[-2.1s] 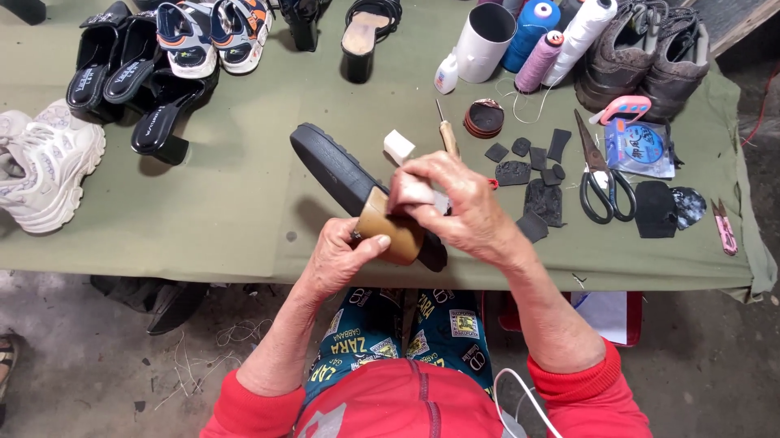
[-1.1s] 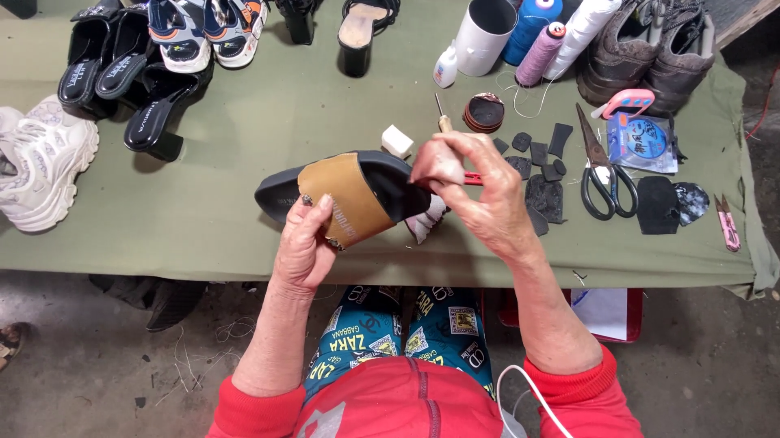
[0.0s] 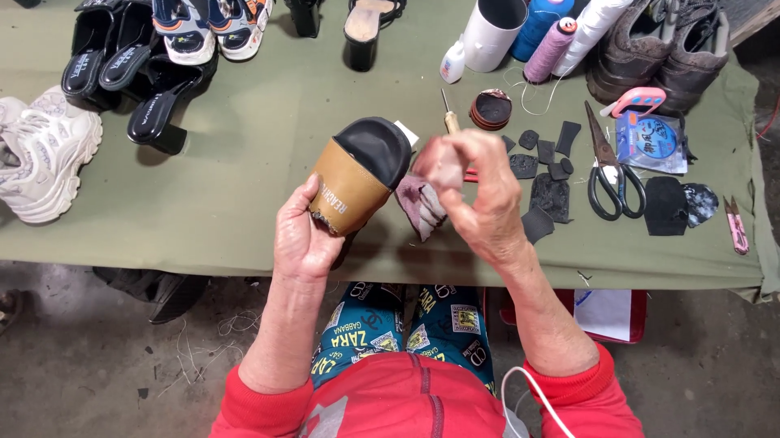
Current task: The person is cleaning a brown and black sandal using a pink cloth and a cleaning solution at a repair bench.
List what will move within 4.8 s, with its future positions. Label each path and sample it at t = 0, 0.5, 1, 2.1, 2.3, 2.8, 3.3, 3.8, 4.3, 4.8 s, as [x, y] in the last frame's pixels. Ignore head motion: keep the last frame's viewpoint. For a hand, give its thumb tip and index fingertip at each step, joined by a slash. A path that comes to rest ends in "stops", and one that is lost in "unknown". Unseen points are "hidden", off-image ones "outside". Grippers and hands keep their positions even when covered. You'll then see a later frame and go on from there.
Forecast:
brown and black slide sandal: [356, 183] [349, 179] [314, 165] [342, 169] [333, 163] [315, 141] [277, 142] [211, 218] [147, 266] [189, 275]
brown-stained sponge: [439, 164] [404, 172] [409, 179] [400, 157] [390, 207] [397, 237] [447, 220] [486, 208] stops
left hand: [316, 177]/[331, 172] [308, 172]/[321, 165] [283, 162]/[303, 164] [299, 172]/[319, 177] [290, 166]/[311, 172] [272, 150]/[292, 154] [228, 158]/[250, 161] [157, 250]/[178, 246] [99, 310]/[113, 296] [133, 297]/[171, 279]
right hand: [435, 177]/[444, 141] [399, 186]/[407, 153] [404, 192]/[411, 159] [397, 174]/[399, 133] [388, 213]/[384, 183] [394, 245]/[386, 212] [444, 231]/[446, 200] [488, 207]/[500, 187] [487, 212]/[492, 193] [490, 206]/[501, 190]

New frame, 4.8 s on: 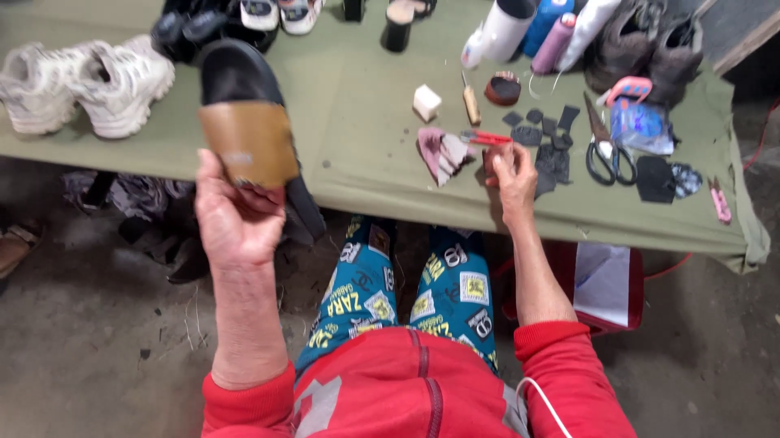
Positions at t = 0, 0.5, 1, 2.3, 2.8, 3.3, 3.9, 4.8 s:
brown and black slide sandal: [252, 144] [354, 107] [365, 106] [427, 130] [387, 98] [394, 107] [394, 107] [373, 80]
brown-stained sponge: [497, 162] [495, 161] [512, 109] [501, 7] [472, 84] [447, 82] [441, 97] [463, 68]
left hand: [209, 147]/[237, 145] [338, 112]/[347, 106] [398, 144]/[402, 140] [421, 189]/[391, 184] [398, 116]/[394, 128] [408, 139]/[410, 146] [400, 128]/[407, 133] [356, 81]/[362, 59]
right hand: [497, 158]/[507, 146] [493, 159]/[503, 143] [510, 120]/[527, 92] [503, 24]/outside [476, 97]/[477, 61] [457, 94]/[445, 61] [443, 96]/[440, 73] [455, 84]/[477, 49]

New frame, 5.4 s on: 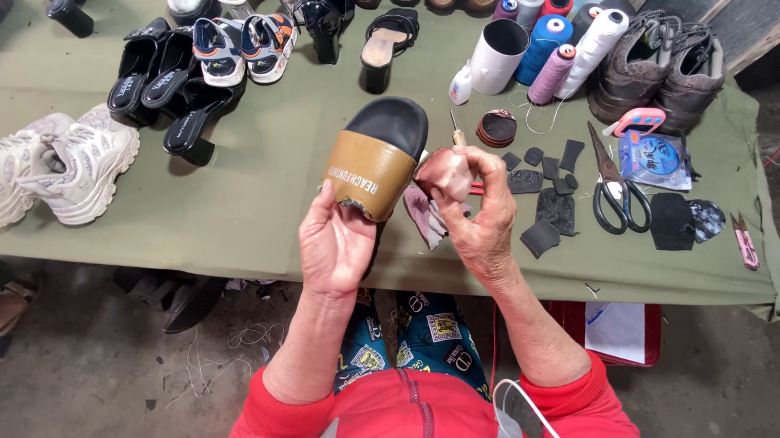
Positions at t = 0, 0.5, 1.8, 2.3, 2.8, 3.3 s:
brown and black slide sandal: [372, 176] [370, 171] [322, 145] [318, 164] [313, 169] [330, 177]
brown-stained sponge: [444, 174] [419, 198] [410, 249] [524, 165] [495, 150] [488, 128]
left hand: [330, 182]/[337, 163] [328, 175]/[335, 160] [277, 151]/[289, 133] [274, 166]/[289, 157] [274, 173]/[287, 165] [294, 176]/[306, 167]
right hand: [432, 191]/[463, 158] [410, 214]/[430, 180] [405, 258]/[407, 227] [521, 168]/[544, 155] [485, 159]/[510, 131] [473, 153]/[483, 127]

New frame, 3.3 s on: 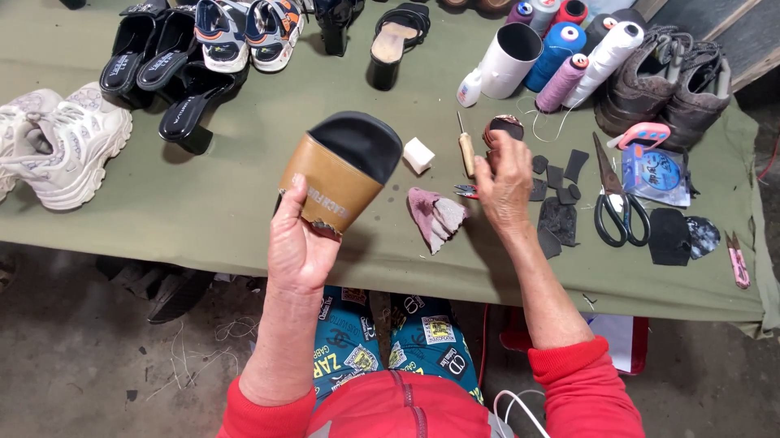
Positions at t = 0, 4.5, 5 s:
brown and black slide sandal: [338, 176] [353, 203] [355, 204]
brown-stained sponge: [497, 134] [525, 168] [525, 168]
left hand: [301, 175]/[313, 165] [325, 200]/[331, 188] [326, 200]/[331, 189]

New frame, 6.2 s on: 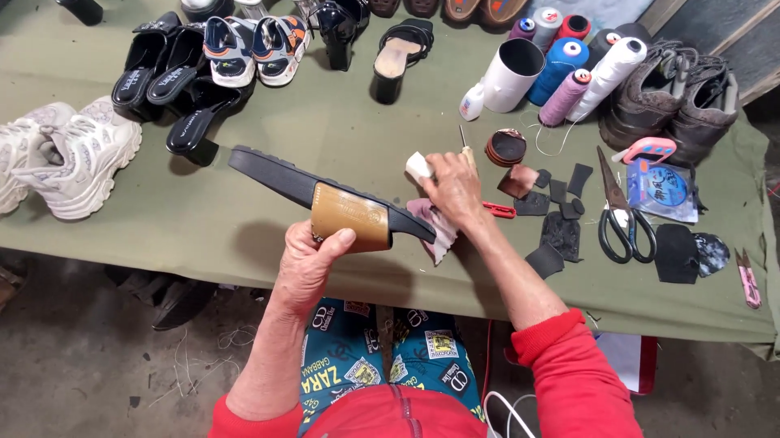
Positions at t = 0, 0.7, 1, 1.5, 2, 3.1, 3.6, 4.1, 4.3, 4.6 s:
brown and black slide sandal: [335, 202] [315, 203] [288, 203] [342, 207] [338, 219] [381, 223] [394, 219] [400, 228] [399, 215] [396, 219]
pink cloth: [434, 229] [434, 229] [426, 231] [464, 225] [438, 242] [437, 246] [435, 235] [480, 193] [470, 218] [413, 230]
white sponge block: [418, 167] [436, 163] [419, 170] stops
left hand: [354, 230]/[356, 220] [350, 226]/[350, 220] [323, 221]/[323, 212] [393, 244]/[397, 241] [361, 218]/[371, 212] [373, 212]/[375, 201] [387, 257]/[374, 229] [393, 212]/[387, 150] [389, 190]/[370, 161] [388, 192]/[366, 168]
right hand: [422, 184]/[429, 162] [434, 179]/[448, 152] [425, 229]/[429, 181] [473, 201]/[456, 175] [466, 219]/[448, 200] [431, 223]/[426, 207] [432, 212]/[433, 204] [477, 157]/[479, 135] [472, 194]/[470, 159] [442, 214]/[429, 193]

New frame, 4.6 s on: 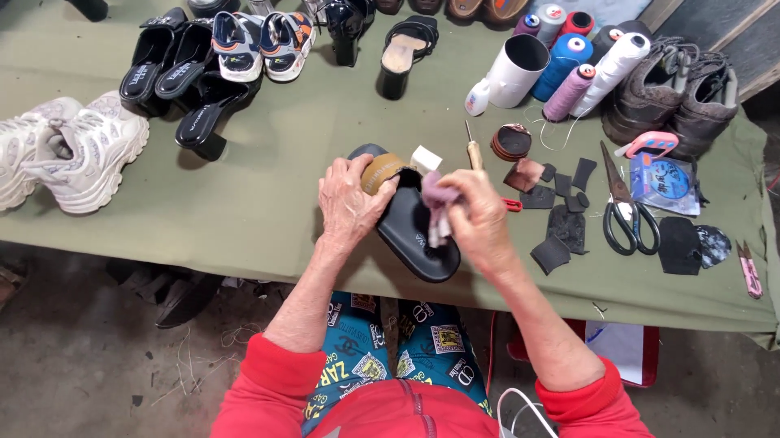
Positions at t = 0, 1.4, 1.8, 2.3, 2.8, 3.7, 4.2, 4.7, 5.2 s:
brown and black slide sandal: [402, 212] [385, 197] [382, 199] [387, 209] [381, 200] [380, 201] [383, 206] [388, 208] [388, 211]
pink cloth: [439, 204] [389, 215] [391, 198] [399, 198] [380, 208] [388, 210] [392, 211] [400, 244] [415, 214]
left hand: [394, 184]/[372, 161] [385, 194]/[366, 168] [388, 195]/[366, 168] [338, 183]/[341, 175] [335, 195]/[349, 186] [352, 187]/[341, 194] stops
right hand: [449, 205]/[437, 184] [392, 239]/[383, 230] [395, 211]/[385, 206] [409, 215]/[402, 200] [387, 229]/[379, 219] [386, 209]/[387, 203] [402, 234]/[403, 229] [415, 262]/[406, 259] [433, 233]/[418, 209]

